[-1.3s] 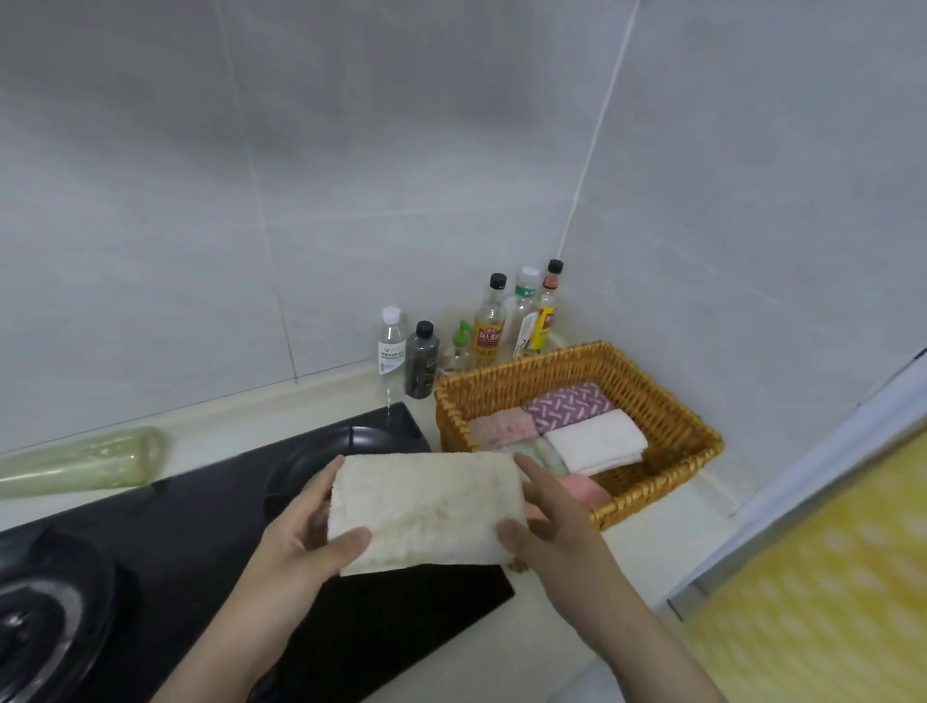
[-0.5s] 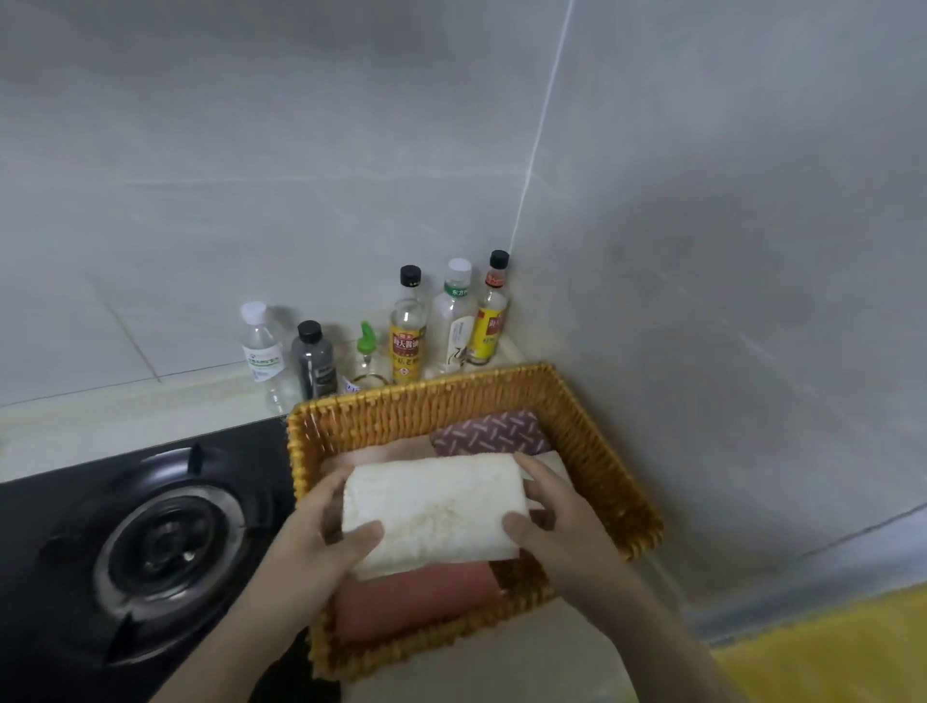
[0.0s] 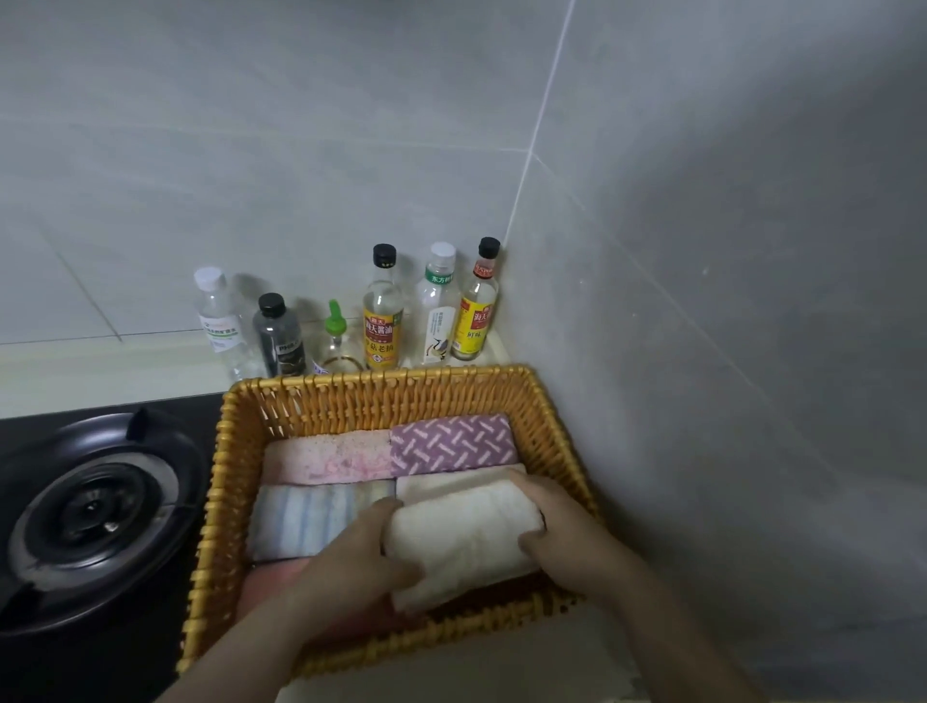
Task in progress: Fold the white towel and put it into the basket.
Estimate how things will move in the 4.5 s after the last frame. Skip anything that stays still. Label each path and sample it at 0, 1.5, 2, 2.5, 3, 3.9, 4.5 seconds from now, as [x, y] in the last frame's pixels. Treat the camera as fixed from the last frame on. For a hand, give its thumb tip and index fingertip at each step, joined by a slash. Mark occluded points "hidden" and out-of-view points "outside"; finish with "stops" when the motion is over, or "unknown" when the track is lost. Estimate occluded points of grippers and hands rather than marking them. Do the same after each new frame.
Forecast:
folded off-white towel: [463, 542] [476, 568] [485, 567] [489, 564] [465, 562] stops
left hand: [419, 567]/[411, 503] [463, 564]/[444, 540] [455, 577]/[447, 511] [463, 594]/[447, 551] [454, 584]/[427, 469] [395, 550]/[347, 475] [390, 566]/[344, 509]
right hand: [521, 531]/[506, 464] [518, 563]/[509, 537] [530, 552]/[513, 513] [528, 540]/[520, 527] [460, 523]/[462, 456] [424, 566]/[427, 497] [420, 572]/[418, 504]

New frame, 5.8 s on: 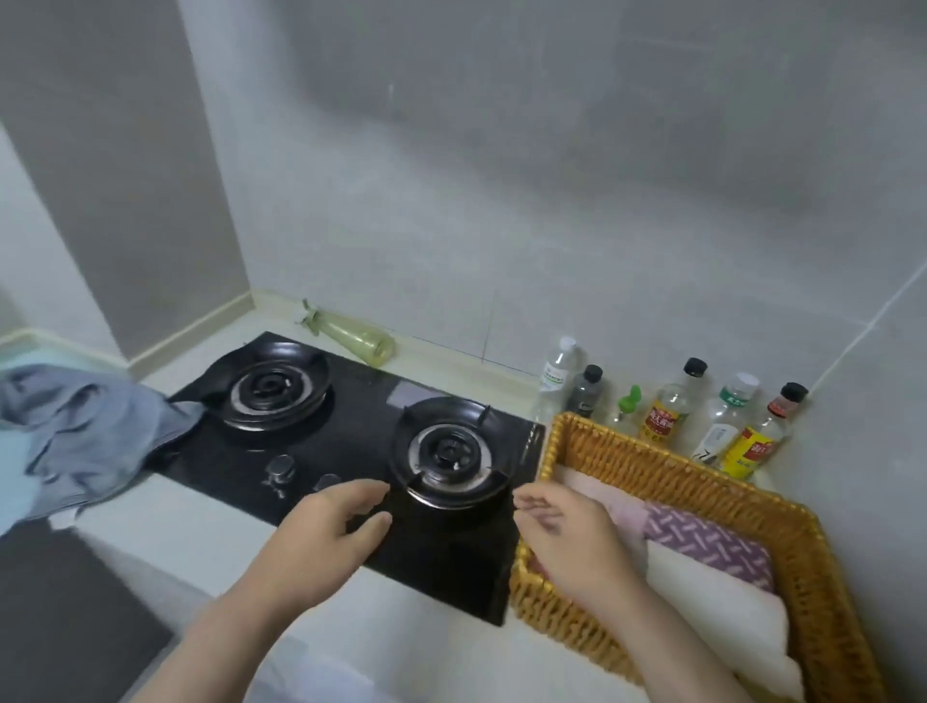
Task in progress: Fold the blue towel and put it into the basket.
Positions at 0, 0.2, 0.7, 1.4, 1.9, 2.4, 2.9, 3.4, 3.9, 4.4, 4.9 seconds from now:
blue towel with striped border: [90, 432] [90, 432] [90, 432] [90, 432] [90, 432] [90, 432] [90, 432] [94, 417] [79, 418] outside outside
left hand: [386, 516]/[395, 487] [209, 595]/[223, 571] outside outside outside outside outside outside/[17, 407] outside outside outside
right hand: [516, 515]/[509, 498] [385, 556]/[373, 550] [9, 652]/outside outside outside outside outside [48, 428]/[48, 427] [38, 442]/[42, 445] outside outside

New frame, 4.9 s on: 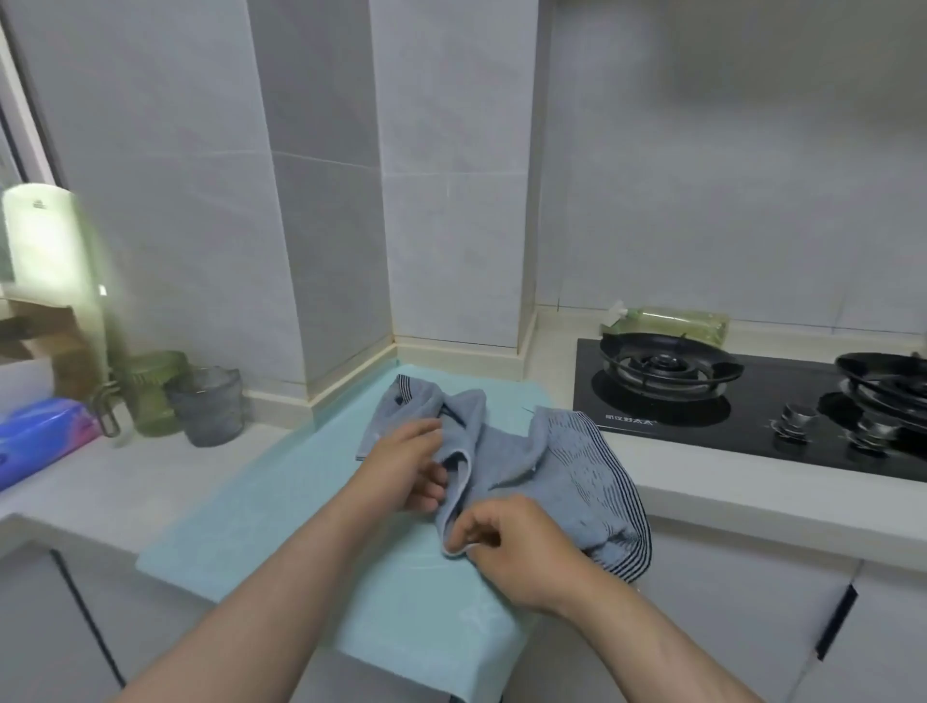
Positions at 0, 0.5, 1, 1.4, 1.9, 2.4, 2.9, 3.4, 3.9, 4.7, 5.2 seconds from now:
blue towel with striped border: [504, 464] [500, 482] [484, 483] [494, 487] [512, 438] [529, 381] [534, 346] [476, 305] [438, 274] [458, 290] [443, 378]
left hand: [444, 433]/[451, 428] [442, 462]/[440, 465] [360, 458]/[369, 436] [389, 491]/[385, 489] [422, 399]/[434, 375] [424, 290]/[433, 268] [380, 168]/[394, 157] [224, 49]/[230, 36] [153, 32]/[135, 16] [196, 73]/[192, 80] [295, 268]/[293, 270]
right hand: [471, 546]/[448, 554] [510, 427]/[489, 425] [521, 453]/[533, 455] [538, 449]/[533, 447] [555, 322]/[542, 309] [639, 212]/[626, 204] [738, 101]/[739, 99] [756, 106]/[774, 55] [752, 30]/[738, 39] [733, 50]/[756, 41] [593, 268]/[595, 263]

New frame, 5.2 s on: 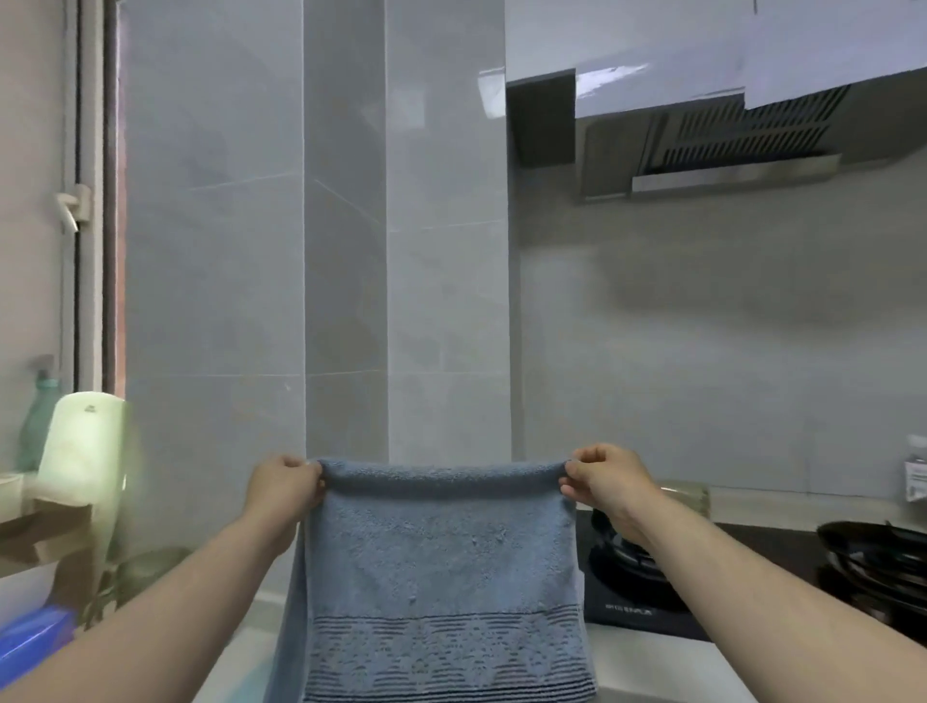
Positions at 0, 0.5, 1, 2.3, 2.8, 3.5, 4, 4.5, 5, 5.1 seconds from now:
blue towel with striped border: [442, 573] [457, 615] [462, 634] [454, 652] [446, 671] outside outside outside outside outside
left hand: [315, 475]/[315, 479] [379, 557]/[375, 550] [430, 583]/[416, 557] [372, 663]/[387, 649] [329, 649]/[372, 641] outside outside outside outside outside
right hand: [570, 468]/[570, 464] [533, 559]/[523, 538] [492, 591]/[500, 565] [559, 688]/[534, 668] [566, 652]/[532, 622] outside outside outside outside outside

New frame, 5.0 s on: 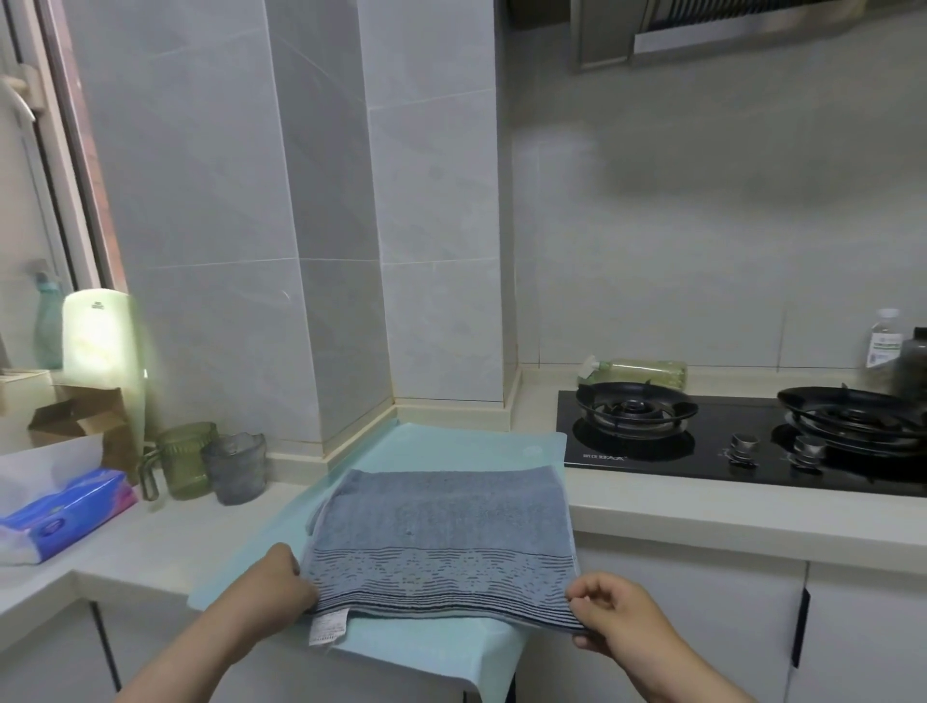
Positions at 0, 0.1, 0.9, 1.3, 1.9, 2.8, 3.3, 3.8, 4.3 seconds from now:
blue towel with striped border: [442, 546] [443, 547] [442, 472] [443, 405] [434, 371] [425, 484] [429, 516] stops
left hand: [309, 589]/[291, 583] [302, 598]/[292, 584] [318, 415]/[329, 414] [320, 295]/[323, 297] [279, 204]/[281, 211] [323, 413]/[328, 415] [320, 504]/[312, 496] [302, 507]/[311, 491] [296, 547]/[309, 545]
right hand: [571, 612]/[569, 611] [575, 619]/[571, 614] [572, 403]/[560, 402] [566, 286]/[565, 288] [572, 182]/[567, 197] [516, 401]/[509, 399] [525, 471]/[519, 471] [535, 490]/[533, 473] [553, 529]/[544, 521]

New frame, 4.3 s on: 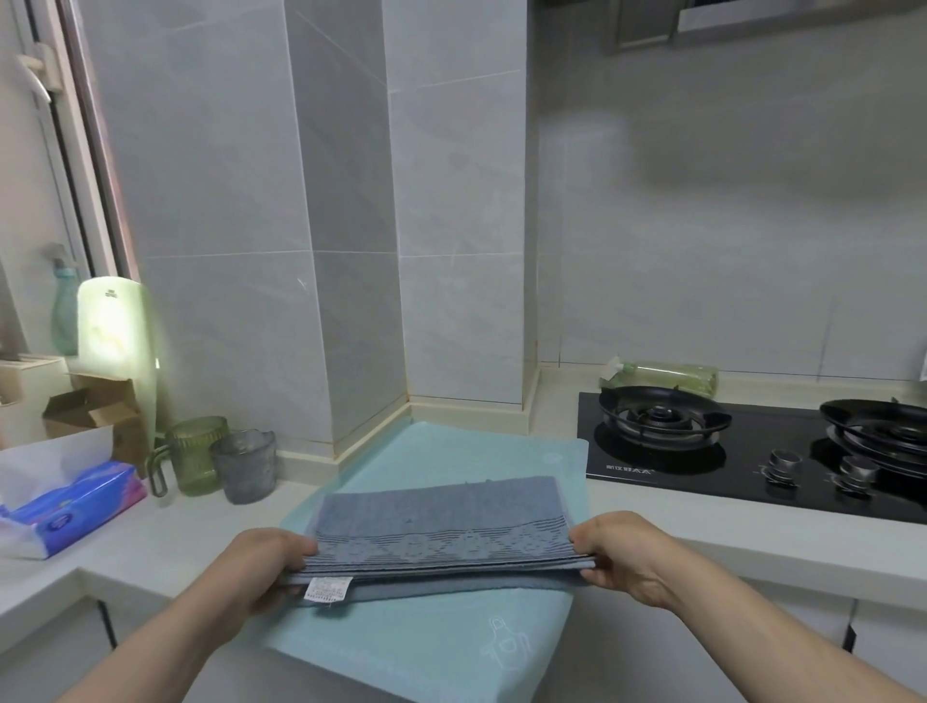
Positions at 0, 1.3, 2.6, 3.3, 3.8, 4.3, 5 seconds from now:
blue towel with striped border: [439, 536] [443, 545] [445, 540] [477, 527] [501, 497] [422, 514] [435, 527]
left hand: [302, 559]/[315, 557] [337, 503]/[327, 508] [431, 559]/[407, 494] [487, 560]/[464, 482] [517, 540]/[498, 503] [365, 497]/[365, 512] [413, 510]/[409, 510]
right hand: [575, 551]/[566, 542] [535, 492]/[545, 498] [533, 501]/[541, 503] [568, 487]/[542, 443] [555, 454]/[547, 419] [413, 499]/[416, 461] [454, 514]/[451, 496]

